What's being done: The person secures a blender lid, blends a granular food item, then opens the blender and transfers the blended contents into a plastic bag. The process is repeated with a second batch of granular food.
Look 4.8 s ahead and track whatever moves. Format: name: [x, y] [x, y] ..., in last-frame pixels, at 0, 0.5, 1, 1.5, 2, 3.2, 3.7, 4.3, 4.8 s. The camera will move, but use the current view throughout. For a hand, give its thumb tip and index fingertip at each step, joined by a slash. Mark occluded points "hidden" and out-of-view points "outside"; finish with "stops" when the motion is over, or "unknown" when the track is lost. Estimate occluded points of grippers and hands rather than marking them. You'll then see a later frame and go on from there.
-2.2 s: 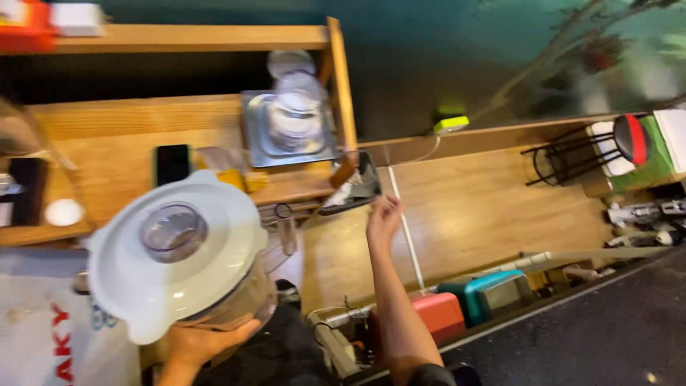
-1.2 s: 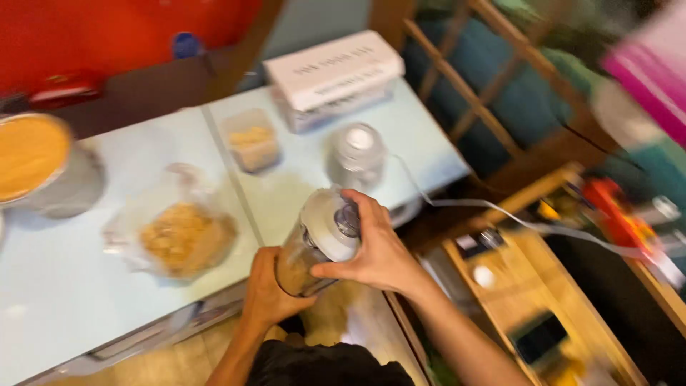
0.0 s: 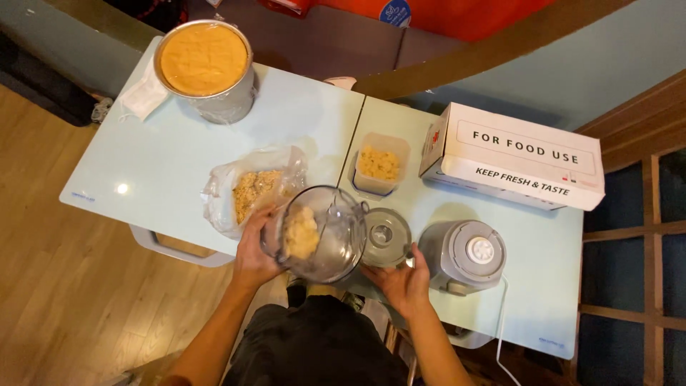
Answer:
clear blender jar: [316, 234] [338, 218] [341, 188] [324, 159] [315, 156] [319, 159] [331, 162] [336, 161] [342, 166]
round gray blender lid: [383, 237] [382, 254] stops
clump of fluffy pale yellow blended food: [301, 232] [307, 218] [322, 186] [368, 155] [390, 157] [386, 172] hidden hidden hidden
left hand: [299, 251]/[268, 215] [310, 228]/[295, 196] [306, 203]/[302, 172] [299, 188]/[282, 148] [293, 184]/[276, 148] [294, 185]/[282, 148] [304, 181]/[291, 149] [303, 181]/[293, 148] [311, 180]/[296, 148]
right hand: [412, 245]/[382, 242] [335, 229]/[338, 192] [326, 195]/[330, 178] [366, 167]/[370, 153] [395, 160]/[402, 147] [388, 170]/[395, 154] [325, 173]/[332, 166] [325, 177]/[325, 170] [306, 179]/[300, 155]

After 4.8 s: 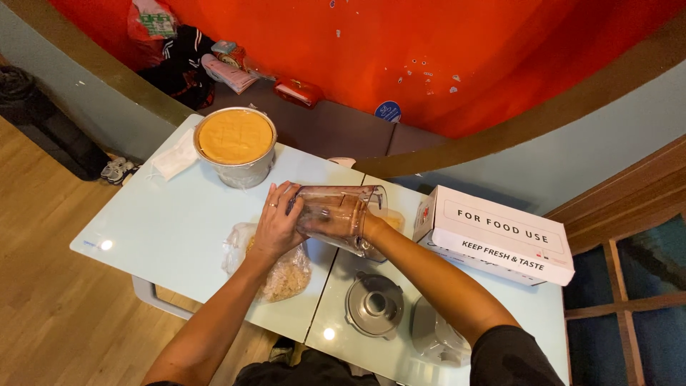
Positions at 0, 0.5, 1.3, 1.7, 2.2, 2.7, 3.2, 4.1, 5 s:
clear blender jar: [340, 218] [342, 218] [346, 222] [346, 224] [345, 224] [325, 211] [313, 206] [267, 193] [150, 250]
left hand: [311, 228]/[302, 198] [311, 226]/[305, 196] [312, 229]/[311, 199] [311, 230]/[312, 199] [306, 231]/[314, 200] [296, 227]/[293, 195] [287, 234]/[277, 194] [279, 239]/[230, 211] [199, 283]/[124, 269]
right hand: [306, 226]/[303, 206] [302, 226]/[306, 197] [338, 234]/[307, 220] [340, 240]/[312, 228] [350, 237]/[333, 231] [387, 234]/[375, 217] [376, 235]/[375, 227] [382, 221]/[385, 211] [285, 242]/[282, 238]

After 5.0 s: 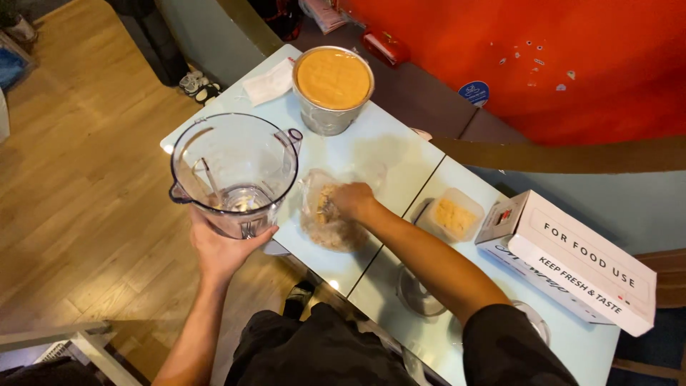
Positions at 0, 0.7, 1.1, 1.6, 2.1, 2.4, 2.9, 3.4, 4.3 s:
clear blender jar: [237, 180] [255, 190] [263, 191] [260, 195] [263, 198] [269, 202] [284, 214] [286, 217] [310, 219]
handful of coarse golden granular food: hidden hidden hidden hidden hidden hidden [346, 206] [358, 200] [298, 235]
left hand: [272, 225]/[211, 191] [281, 236]/[234, 209] [284, 239]/[236, 204] [281, 245]/[235, 214] [280, 248]/[234, 218] [284, 251]/[239, 221] [291, 264]/[247, 229] [285, 259]/[244, 230] [307, 258]/[267, 226]
right hand: [344, 208]/[341, 202] [345, 225]/[334, 215] [340, 229]/[340, 199] [333, 208]/[329, 195] [343, 221]/[341, 203] [344, 245]/[330, 211] [343, 219]/[344, 201] [356, 208]/[356, 189] [320, 213]/[316, 192]

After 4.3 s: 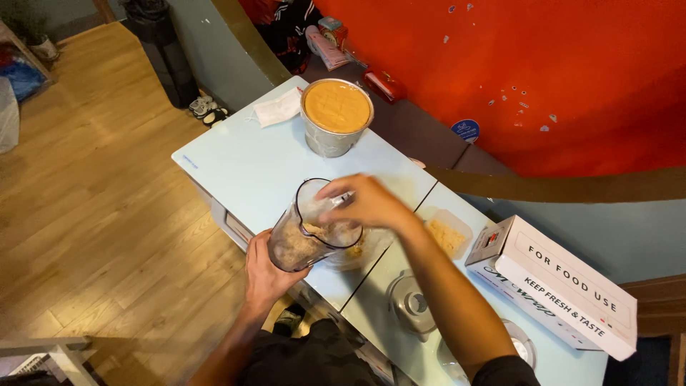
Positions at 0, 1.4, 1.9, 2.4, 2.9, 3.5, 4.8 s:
clear blender jar: [313, 227] [241, 203] [252, 196] [255, 198] [264, 201] [303, 225] [358, 238]
clear plastic bag of granular food: [354, 249] [358, 204] [396, 166] [387, 178] [402, 178] [403, 171] [398, 172]
handful of coarse golden granular food: [301, 241] [249, 216] [258, 210] [264, 212] [270, 214] [300, 233] [341, 247]
left hand: [308, 264]/[273, 231] [268, 240]/[218, 223] [274, 237]/[228, 217] [278, 241]/[233, 219] [282, 243]/[236, 218] [304, 261]/[284, 221] [340, 274]/[328, 228]
right hand: [325, 218]/[321, 200] [348, 161]/[358, 148] [421, 129]/[406, 127] [381, 177]/[382, 176] [410, 181]/[419, 157] [406, 182]/[404, 163] [347, 264]/[346, 244]

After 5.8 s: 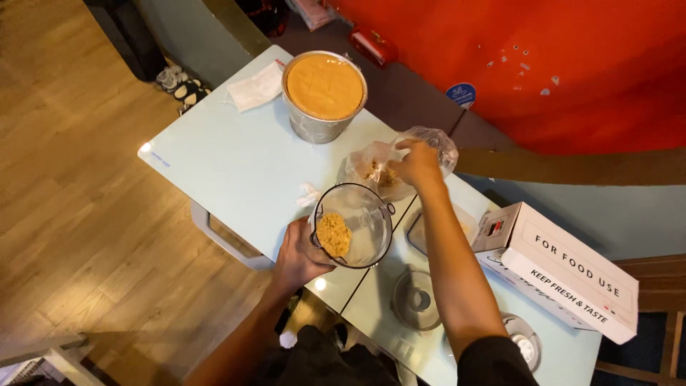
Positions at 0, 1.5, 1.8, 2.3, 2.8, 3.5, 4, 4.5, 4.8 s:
clear blender jar: [347, 227] [341, 244] [330, 239] [327, 242] [347, 237] [362, 280] [342, 238] [404, 276] [406, 304]
round gray blender lid: [418, 299] [418, 299] [418, 299] [418, 299] [418, 299] [424, 298] [432, 287] [512, 277] [467, 287]
clear plastic bag of granular food: [392, 166] [392, 167] [389, 167] [384, 159] [375, 158] stops
handful of coarse golden granular food: [333, 234] [331, 256] [323, 253] [317, 248] [338, 251] [355, 266] [338, 252] [390, 285] [399, 302]
left hand: [335, 264]/[307, 215] [341, 282]/[314, 240] [335, 280]/[312, 238] [328, 272]/[304, 230] [342, 278]/[314, 229] [354, 283]/[342, 230] [349, 281]/[322, 238] [388, 316]/[380, 266] [394, 333]/[403, 277]
right hand: [390, 165]/[398, 149] [394, 183]/[391, 170] [358, 192]/[365, 176] [366, 155]/[368, 136] [357, 227]/[367, 229] [398, 304]/[411, 297] [422, 298]/[435, 291] [553, 303]/[550, 289] [510, 283]/[497, 274]

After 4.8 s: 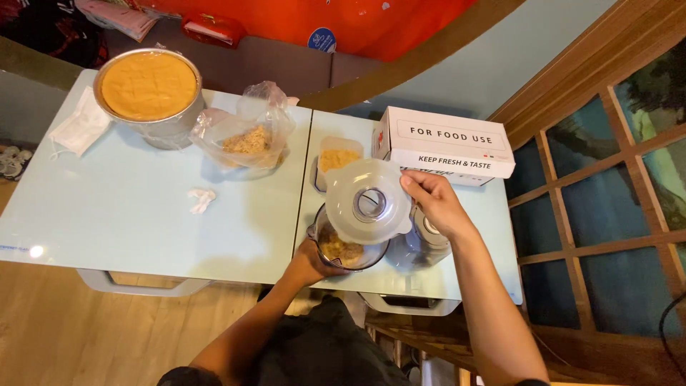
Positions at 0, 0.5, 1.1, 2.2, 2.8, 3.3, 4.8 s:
clear blender jar: [345, 246] [342, 249] [345, 256] [367, 268] [452, 238] [449, 233] [449, 239]
round gray blender lid: [369, 202] [357, 229] [353, 235] [385, 234] [492, 208] [488, 205] [485, 207]
left hand: [348, 275]/[333, 225] [325, 273]/[302, 233] [317, 255]/[308, 230] [340, 245]/[329, 228] [445, 269]/[424, 212] [456, 257]/[431, 211] [442, 258]/[419, 211]
right hand: [405, 178]/[395, 176] [351, 193]/[352, 198] [390, 206]/[386, 221] [438, 204]/[417, 220] [547, 154]/[523, 183] [527, 149]/[494, 172] [525, 171]/[504, 171]

